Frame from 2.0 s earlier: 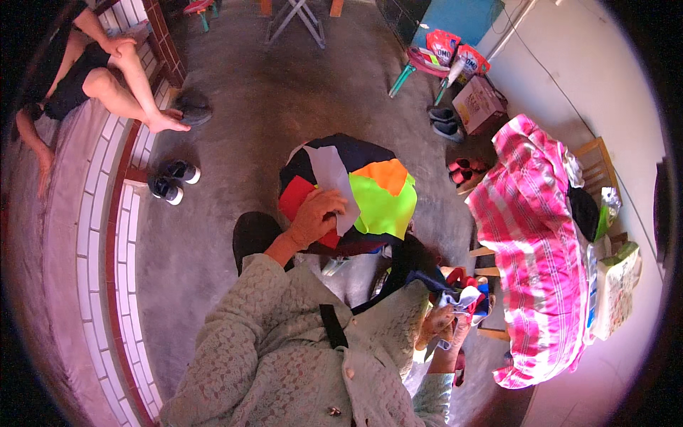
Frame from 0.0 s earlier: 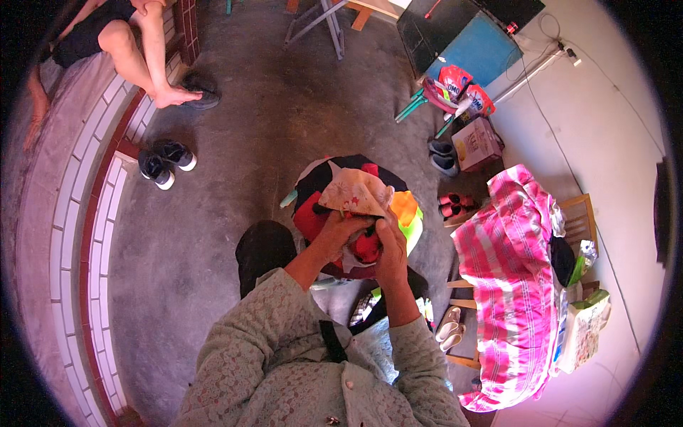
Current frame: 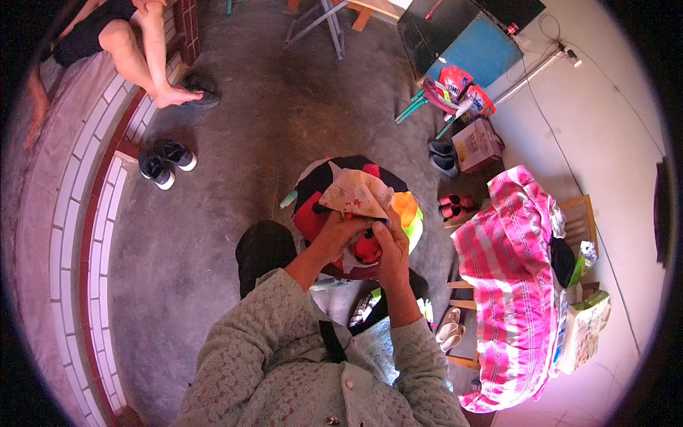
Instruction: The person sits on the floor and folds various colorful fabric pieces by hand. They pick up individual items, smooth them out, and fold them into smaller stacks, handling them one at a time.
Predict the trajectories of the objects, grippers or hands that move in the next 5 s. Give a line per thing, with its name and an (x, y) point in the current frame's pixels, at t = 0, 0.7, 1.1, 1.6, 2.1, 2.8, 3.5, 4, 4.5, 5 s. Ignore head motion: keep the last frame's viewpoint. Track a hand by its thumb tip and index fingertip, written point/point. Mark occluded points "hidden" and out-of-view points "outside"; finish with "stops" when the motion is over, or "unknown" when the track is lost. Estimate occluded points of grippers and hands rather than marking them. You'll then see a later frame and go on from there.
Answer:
bundle of red and blue fabric scraps: (361, 237) (355, 216) (357, 210) (343, 206) (344, 202) (336, 195) (331, 194) (331, 196) (352, 211) (351, 211)
orange floral fabric piece: (355, 194) (394, 194) (420, 201) (420, 221) (429, 221) (428, 209) (422, 216) (420, 225) (376, 262) (378, 239)
left hand: (373, 220)/(370, 202) (365, 215)/(363, 201) (354, 207)/(366, 200) (326, 194)/(338, 182) (311, 189)/(331, 177) (305, 175)/(317, 158) (295, 177)/(311, 161) (295, 176)/(310, 164) (321, 187)/(337, 182) (355, 211)/(364, 209)
right hand: (375, 225)/(380, 203) (415, 194)/(399, 183) (448, 204)/(427, 184) (473, 230)/(461, 212) (490, 231)/(478, 217) (505, 218)/(495, 205) (494, 220)/(486, 211) (485, 229)/(477, 222) (394, 223)/(389, 213) (378, 218)/(380, 207)

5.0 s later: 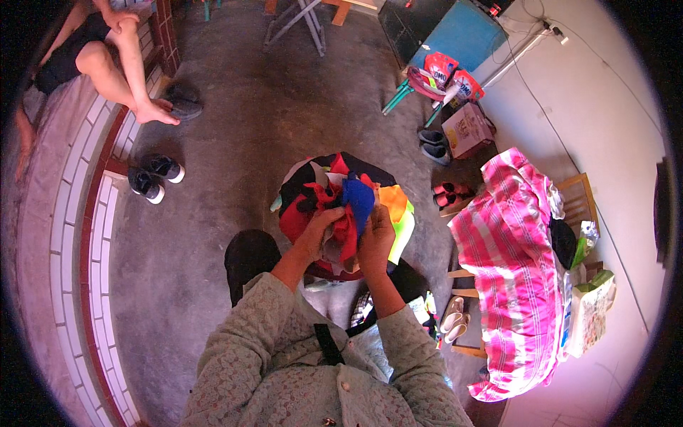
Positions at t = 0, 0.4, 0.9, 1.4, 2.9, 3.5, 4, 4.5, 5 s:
bundle of red and blue fabric scraps: (336, 211) (325, 207) (291, 190) (275, 189) (272, 190) (299, 195) (314, 201) (285, 191) (255, 187)
orange floral fabric piece: (366, 238) (366, 219) (369, 231) (372, 227) (339, 220) (362, 211) (362, 212) (356, 202) (353, 199)
left hand: (340, 210)/(350, 208) (338, 209)/(335, 194) (290, 188)/(293, 179) (277, 186)/(276, 176) (268, 183)/(273, 172) (298, 197)/(298, 185) (318, 210)/(311, 190) (279, 188)/(283, 179) (240, 185)/(242, 162)
right hand: (365, 215)/(365, 204) (369, 210)/(365, 200) (438, 214)/(437, 208) (441, 219)/(442, 214) (356, 229)/(359, 217) (396, 217)/(388, 209) (387, 217)/(399, 208) (344, 220)/(351, 203) (343, 214)/(348, 205)

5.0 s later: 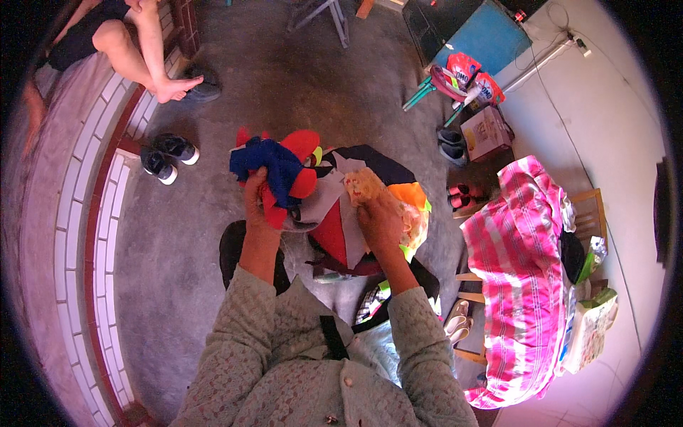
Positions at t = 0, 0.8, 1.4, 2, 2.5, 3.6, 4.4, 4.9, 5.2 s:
bundle of red and blue fabric scraps: (277, 173) (250, 171) (247, 167) (246, 168) (253, 168) (257, 165) (266, 165) (275, 166) (277, 164)
orange floral fabric piece: (374, 194) (407, 213) (376, 215) (353, 221) (360, 222) (367, 230) (363, 225) (369, 232) (361, 247)
left hand: (262, 170)/(265, 147) (231, 168)/(222, 142) (228, 170)/(231, 145) (228, 169)/(228, 145) (237, 167)/(238, 146) (241, 168)/(243, 145) (253, 169)/(249, 145) (262, 165)/(257, 143) (264, 165)/(260, 144)
right hand: (362, 208)/(367, 199) (473, 191)/(465, 177) (437, 170)/(426, 168) (388, 252)/(393, 236) (360, 264)/(362, 253) (377, 276)/(379, 269) (410, 216)/(417, 205) (421, 218)/(434, 211) (436, 240)/(446, 234)

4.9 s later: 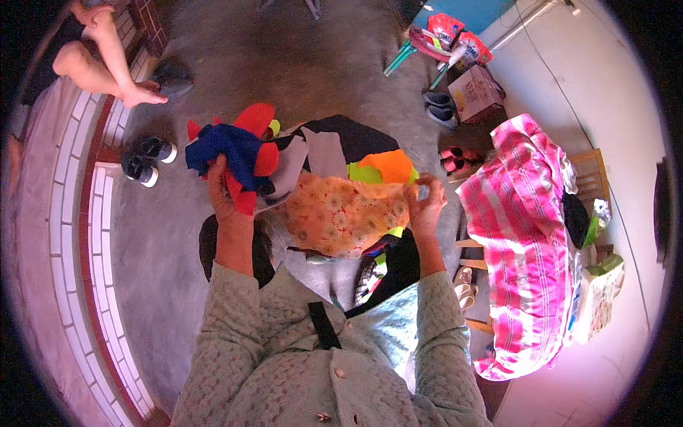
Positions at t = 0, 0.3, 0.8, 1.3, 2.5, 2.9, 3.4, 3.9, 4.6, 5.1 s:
bundle of red and blue fabric scraps: (235, 154) (238, 152) (236, 154) (240, 156) (291, 164) (263, 156) (254, 155) (254, 155) (250, 155) (236, 155)
long grey fabric strip: hidden hidden hidden hidden (333, 210) (328, 193) (337, 201) (335, 203) (336, 207) (325, 137)
pale lavender-grey fabric piece: hidden hidden hidden hidden (389, 196) (386, 207) (403, 209) (393, 193) (398, 189) (398, 189)
left hand: (219, 156)/(214, 133) (222, 156)/(218, 133) (221, 157)/(214, 133) (220, 162)/(223, 134) (273, 170)/(283, 137) (247, 162)/(253, 140) (234, 164)/(240, 138) (237, 166)/(237, 138) (235, 167)/(235, 139) (219, 167)/(224, 142)
right hand: (408, 188)/(422, 179) (427, 210)/(438, 203) (400, 226)/(405, 219) (408, 231)/(413, 227) (412, 194)/(405, 185) (420, 195)/(411, 187) (426, 204)/(431, 192) (397, 205)/(407, 183) (355, 202)/(349, 190) (343, 117)/(341, 109)

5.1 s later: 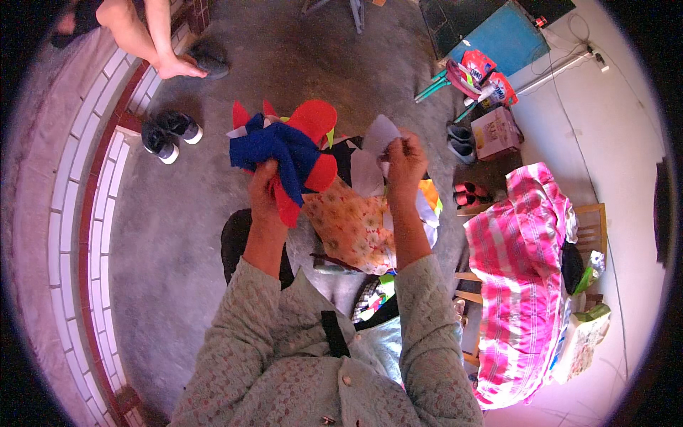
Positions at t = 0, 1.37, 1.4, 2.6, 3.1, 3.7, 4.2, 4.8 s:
bundle of red and blue fabric scraps: (286, 154) (290, 154) (291, 155) (295, 155) stops
long grey fabric strip: (371, 155) (405, 184) stops
pale lavender-grey fabric piece: (427, 217) (409, 230) (409, 231) (411, 195) (413, 194) (410, 195) (439, 225) (426, 235)
left hand: (268, 162)/(274, 137) (271, 158)/(285, 133) (275, 161)/(286, 132) (278, 164)/(283, 134) (281, 165)/(285, 138) (288, 165)/(289, 137) (283, 164)/(288, 139) (281, 164)/(289, 136)
right hand: (391, 140)/(390, 132) (404, 246)/(408, 240) (405, 245)/(408, 240) (458, 193)/(440, 185) (429, 200)/(436, 193) (407, 191)/(414, 189) (464, 233)/(458, 227) (433, 249)/(442, 241)

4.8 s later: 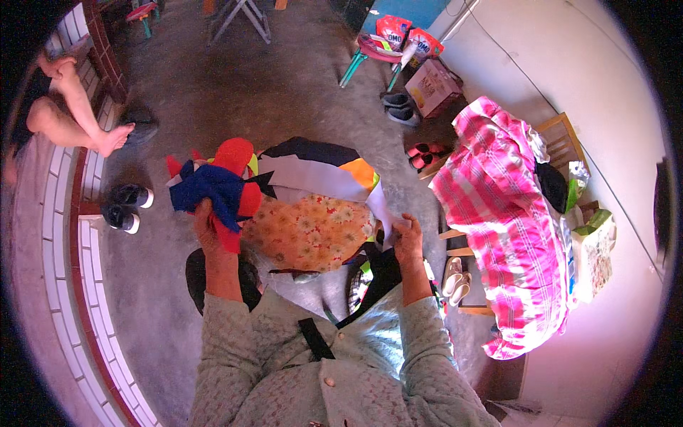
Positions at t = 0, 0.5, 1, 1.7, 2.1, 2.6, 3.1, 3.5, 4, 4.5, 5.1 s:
bundle of red and blue fabric scraps: (218, 190) (218, 190) (220, 190) (261, 177) (261, 178) (262, 178) (263, 179) (262, 179) (264, 178) (264, 178) (251, 183)
pale lavender-grey fabric piece: (382, 213) (381, 214) (383, 216) (399, 201) (405, 190) (401, 194) (393, 196) (391, 206) (351, 197) (345, 199) (340, 197)
left hand: (203, 203)/(205, 174) (205, 202)/(208, 175) (207, 202)/(209, 174) (256, 182)/(256, 168) (255, 182)/(256, 169) (257, 181)/(258, 167) (256, 182)/(258, 171) (259, 183)/(256, 168) (260, 183)/(257, 170) (261, 183)/(258, 171) (243, 189)/(243, 169)
right hand: (395, 225)/(403, 213) (391, 206)/(389, 207) (380, 196)/(388, 203) (406, 206)/(406, 203) (408, 200)/(403, 192) (417, 203)/(410, 194) (406, 193)/(399, 183) (402, 207)/(403, 197) (335, 232)/(336, 208) (347, 231)/(347, 222) (340, 212)/(355, 180)

